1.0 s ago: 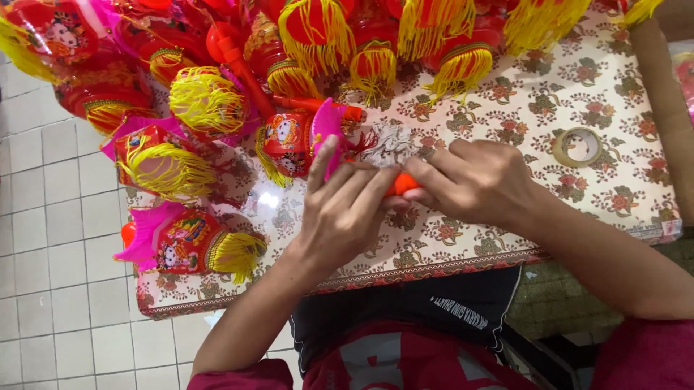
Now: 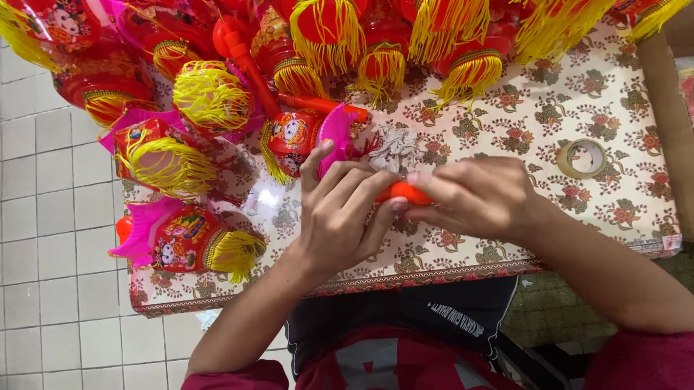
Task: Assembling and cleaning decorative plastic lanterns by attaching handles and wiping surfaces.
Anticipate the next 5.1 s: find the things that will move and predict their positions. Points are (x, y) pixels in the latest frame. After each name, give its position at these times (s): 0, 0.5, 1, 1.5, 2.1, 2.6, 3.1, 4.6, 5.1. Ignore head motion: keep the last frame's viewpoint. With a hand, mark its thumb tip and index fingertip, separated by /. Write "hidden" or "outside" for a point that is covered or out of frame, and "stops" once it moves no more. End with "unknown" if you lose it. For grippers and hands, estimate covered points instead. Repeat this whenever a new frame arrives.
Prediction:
orange-red plastic handle tube: (439, 196) (433, 191) (436, 186) (431, 190) (430, 185) (437, 177) (427, 196) (428, 205) (426, 177)
orange-red handle head piece: (384, 193) (381, 191) (388, 189) (375, 188) (380, 187) (334, 190) (364, 189) (370, 195) (366, 200)
small white and blue light module: hidden hidden hidden hidden hidden (400, 179) (449, 193) (590, 158) (590, 158)
left hand: (403, 197)/(397, 179) (401, 191)/(390, 179) (411, 196)/(397, 173) (393, 181)/(381, 178) (410, 195)/(388, 174) (366, 172)/(350, 187) (428, 216)/(392, 184) (442, 217)/(403, 202) (402, 199)/(397, 168)
right hand: (413, 207)/(416, 178) (406, 205)/(412, 175) (423, 197)/(412, 161) (400, 196)/(411, 174) (408, 206)/(411, 167) (423, 174)/(445, 166) (423, 208)/(440, 179) (478, 202)/(482, 168) (461, 167)/(438, 161)

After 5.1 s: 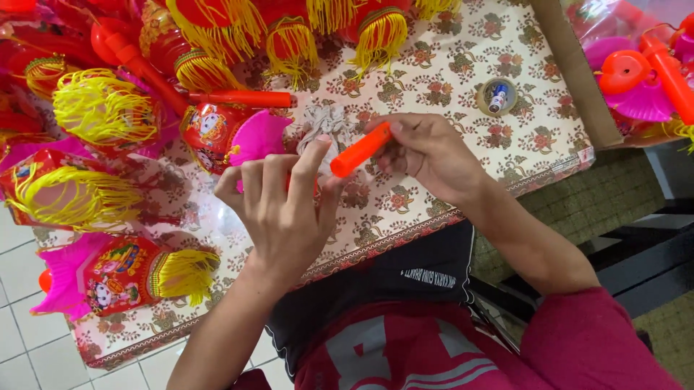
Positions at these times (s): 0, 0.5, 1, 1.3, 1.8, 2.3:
orange-red plastic handle tube: (361, 149) (380, 144) (367, 166) (352, 175) (324, 127) (351, 127)
orange-red handle head piece: (301, 184) (311, 188) (315, 205) (307, 213) (289, 204) (294, 204)
small battery: hidden hidden hidden (393, 154) (499, 105) hidden
left hand: (335, 174)/(324, 145) (359, 174)/(329, 154) (358, 187)/(339, 164) (349, 199)/(325, 175) (315, 175)/(291, 178) (322, 181)/(304, 174)
right hand: (391, 131)/(368, 131) (423, 112)/(399, 110) (413, 144)/(392, 136) (399, 141)/(380, 146) (481, 96)/(490, 97) (440, 129)/(448, 103)

